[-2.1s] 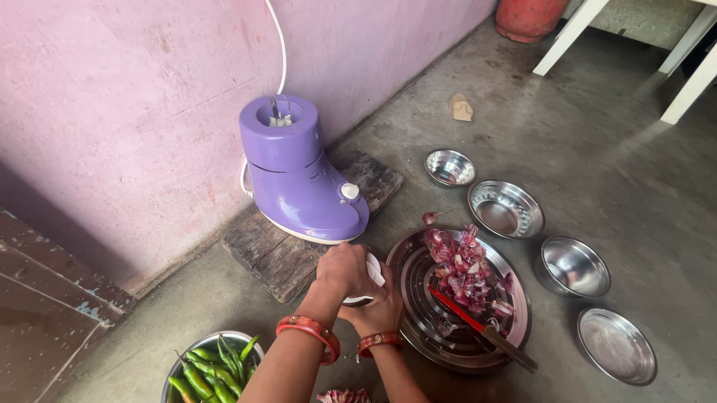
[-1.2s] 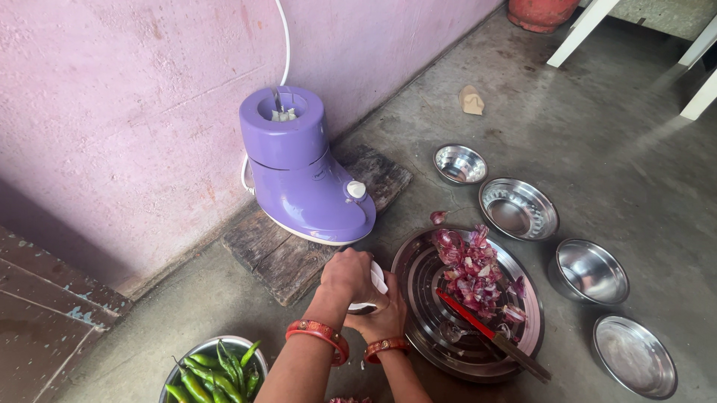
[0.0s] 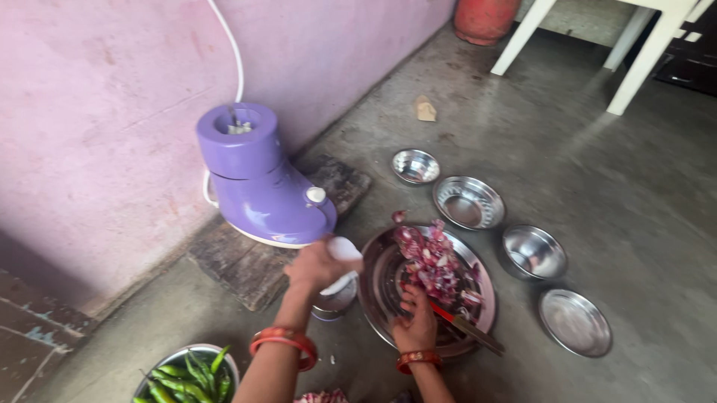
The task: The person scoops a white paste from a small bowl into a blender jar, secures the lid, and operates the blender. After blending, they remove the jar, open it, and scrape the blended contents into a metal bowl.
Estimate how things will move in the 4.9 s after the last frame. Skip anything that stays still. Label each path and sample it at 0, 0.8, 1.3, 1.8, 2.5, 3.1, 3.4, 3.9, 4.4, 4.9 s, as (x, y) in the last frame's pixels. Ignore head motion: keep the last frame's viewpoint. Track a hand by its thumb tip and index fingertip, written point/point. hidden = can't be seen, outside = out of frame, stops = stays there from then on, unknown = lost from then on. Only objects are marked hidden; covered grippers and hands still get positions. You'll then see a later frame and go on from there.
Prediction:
white blender jar lid: (338, 264) (308, 263) (306, 265) (308, 259) (310, 246) (321, 246) (324, 249) (326, 258) (323, 261) (288, 263)
metal spoon: hidden hidden (381, 263) (337, 242) (341, 250) (343, 246) (348, 238) (346, 272) (348, 279) (349, 279)
left hand: (361, 267)/(332, 239) (283, 252)/(301, 250) (272, 251)/(301, 243) (274, 233)/(318, 232) (292, 214)/(318, 231) (313, 210)/(329, 225) (321, 217)/(335, 230) (326, 229)/(334, 237) (317, 231)/(331, 236) (250, 246)/(280, 236)
right hand: (396, 320)/(407, 287) (426, 323)/(428, 319) (390, 278)/(384, 261) (364, 254)/(347, 241) (383, 258)/(361, 247) (379, 253)/(362, 248) (383, 255)/(367, 246) (379, 275)/(359, 268) (392, 285)/(371, 278) (360, 279)/(359, 267)

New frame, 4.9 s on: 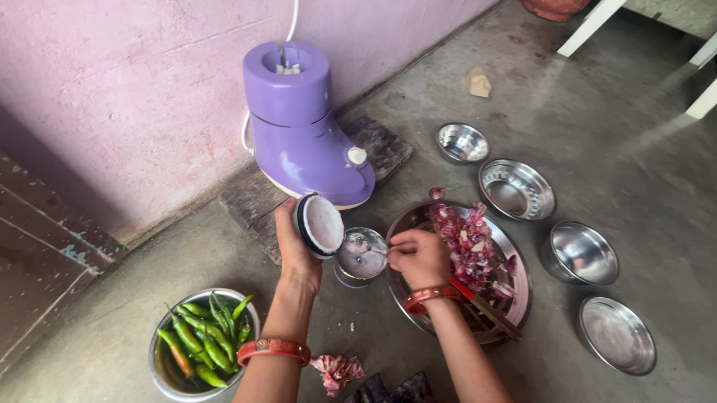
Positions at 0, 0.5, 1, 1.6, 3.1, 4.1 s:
white blender jar lid: (320, 225) (323, 231) (332, 234) stops
metal spoon: (379, 251) (360, 244) (379, 239) (389, 267) (398, 245) (399, 265)
left hand: (286, 202)/(315, 196) (288, 210)/(314, 207) (306, 207)/(335, 211) stops
right hand: (391, 253)/(391, 240) (368, 243)/(365, 232) (395, 244)/(382, 228) (405, 254)/(404, 243) (421, 239)/(424, 232) (418, 258)/(421, 249)

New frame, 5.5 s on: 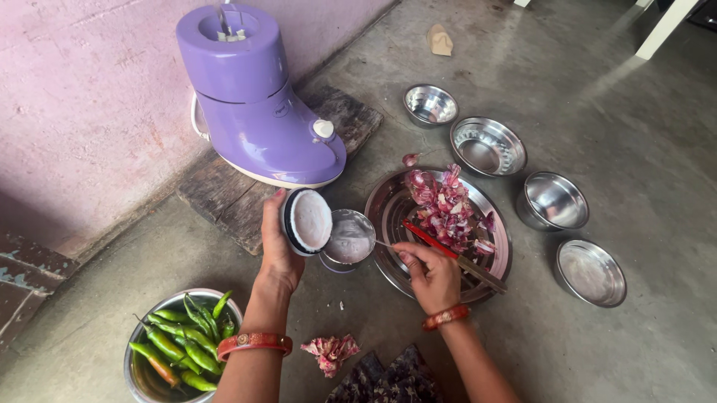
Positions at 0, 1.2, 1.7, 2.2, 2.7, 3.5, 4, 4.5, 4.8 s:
white blender jar lid: (308, 222) (347, 211) (358, 233) (360, 235) (365, 235) (411, 28) outside outside outside
steel blender jar with purple base: (346, 241) (346, 241) hidden hidden hidden (379, 99) outside outside outside
metal spoon: (383, 244) (405, 230) (398, 230) stops
left hand: (277, 193)/(306, 193) (375, 207)/(336, 182) (386, 266)/(355, 188) (379, 261)/(352, 196) (365, 269)/(359, 214) (410, 102)/(399, 0) outside (301, 20)/outside (305, 22)/outside
right hand: (404, 252)/(398, 242) (414, 257)/(418, 239) (407, 209)/(399, 190) (371, 230)/(370, 210) (398, 255)/(390, 225) (363, 140)/outside outside outside outside

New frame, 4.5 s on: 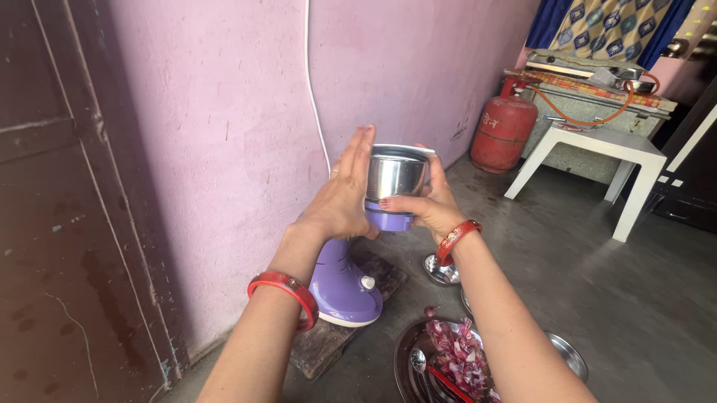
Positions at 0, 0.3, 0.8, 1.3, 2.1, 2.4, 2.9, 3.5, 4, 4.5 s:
white blender jar lid: (398, 149) (388, 145) (383, 142) (389, 138) (408, 127) (407, 129) (396, 123) (413, 115) (409, 109) (411, 102)
steel blender jar with purple base: (394, 186) (389, 183) (384, 178) (392, 174) (407, 159) (404, 161) (397, 153) (411, 152) (405, 146) (411, 141)
left hand: (375, 241)/(371, 125) (376, 241)/(384, 136) (374, 235)/(378, 136) (382, 231)/(382, 133) (421, 190)/(379, 104) (418, 190)/(378, 107) (419, 177)/(354, 100) (402, 205)/(390, 102) (398, 198)/(383, 100) (406, 192)/(382, 98)
right hand: (385, 204)/(415, 143) (381, 202)/(425, 130) (374, 195)/(410, 137) (380, 191)/(416, 127) (445, 117)/(425, 114) (435, 128)/(429, 120) (428, 122)/(437, 106) (425, 137)/(437, 105) (425, 125)/(428, 106) (420, 122)/(428, 101)

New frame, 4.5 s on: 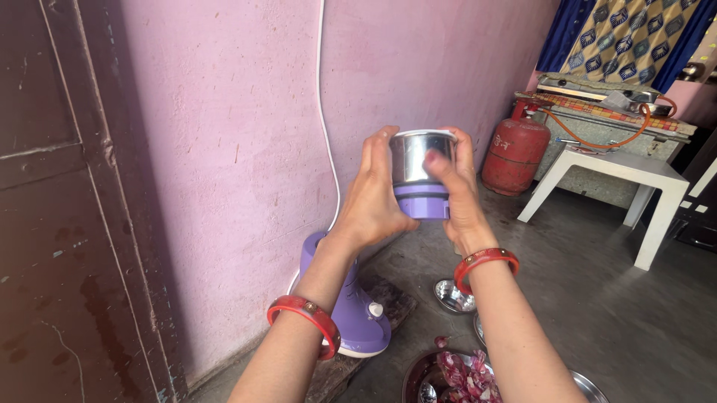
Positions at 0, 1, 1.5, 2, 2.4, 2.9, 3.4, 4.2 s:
white blender jar lid: (422, 133) (392, 132) (393, 146) (398, 146) (397, 163) (360, 184) (345, 204) (339, 216)
steel blender jar with purple base: (422, 174) (393, 175) (392, 181) (399, 180) (391, 194) (355, 210) (338, 229) (336, 239)
left hand: (416, 223)/(393, 129) (388, 224)/(363, 131) (382, 221)/(367, 141) (398, 206)/(383, 135) (394, 218)/(370, 135) (341, 202)/(334, 171) (329, 212)/(320, 203) (317, 217)/(321, 210)
right hand: (432, 154)/(440, 131) (418, 156)/(421, 136) (372, 181)/(409, 143) (388, 168)/(417, 134) (389, 175)/(416, 158) (355, 198)/(382, 181) (337, 216)/(353, 200) (329, 230)/(349, 218)

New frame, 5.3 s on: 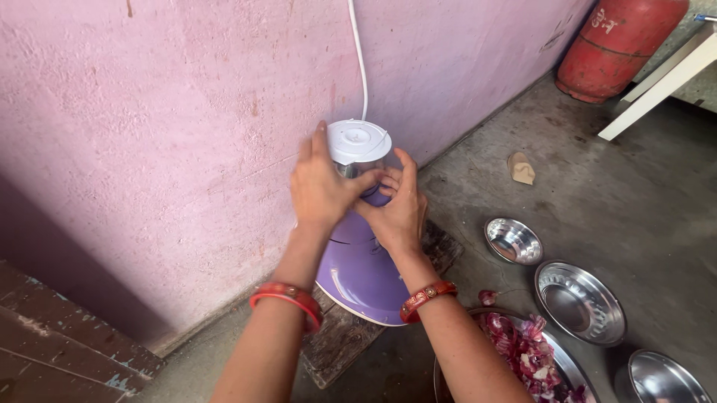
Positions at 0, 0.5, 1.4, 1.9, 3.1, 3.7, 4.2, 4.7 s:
left hand: (375, 179)/(317, 127) (368, 179)/(323, 118) (338, 212)/(353, 142) (341, 209)/(354, 142) (344, 208)/(357, 141) (346, 214)/(358, 142) (343, 209)/(356, 140) (341, 211)/(355, 141)
right hand: (349, 200)/(397, 152) (352, 199)/(398, 150) (408, 255)/(409, 233) (408, 262)/(405, 254) (414, 260)/(410, 251) (418, 255)/(410, 249) (411, 260)/(405, 253) (406, 257)/(406, 252)

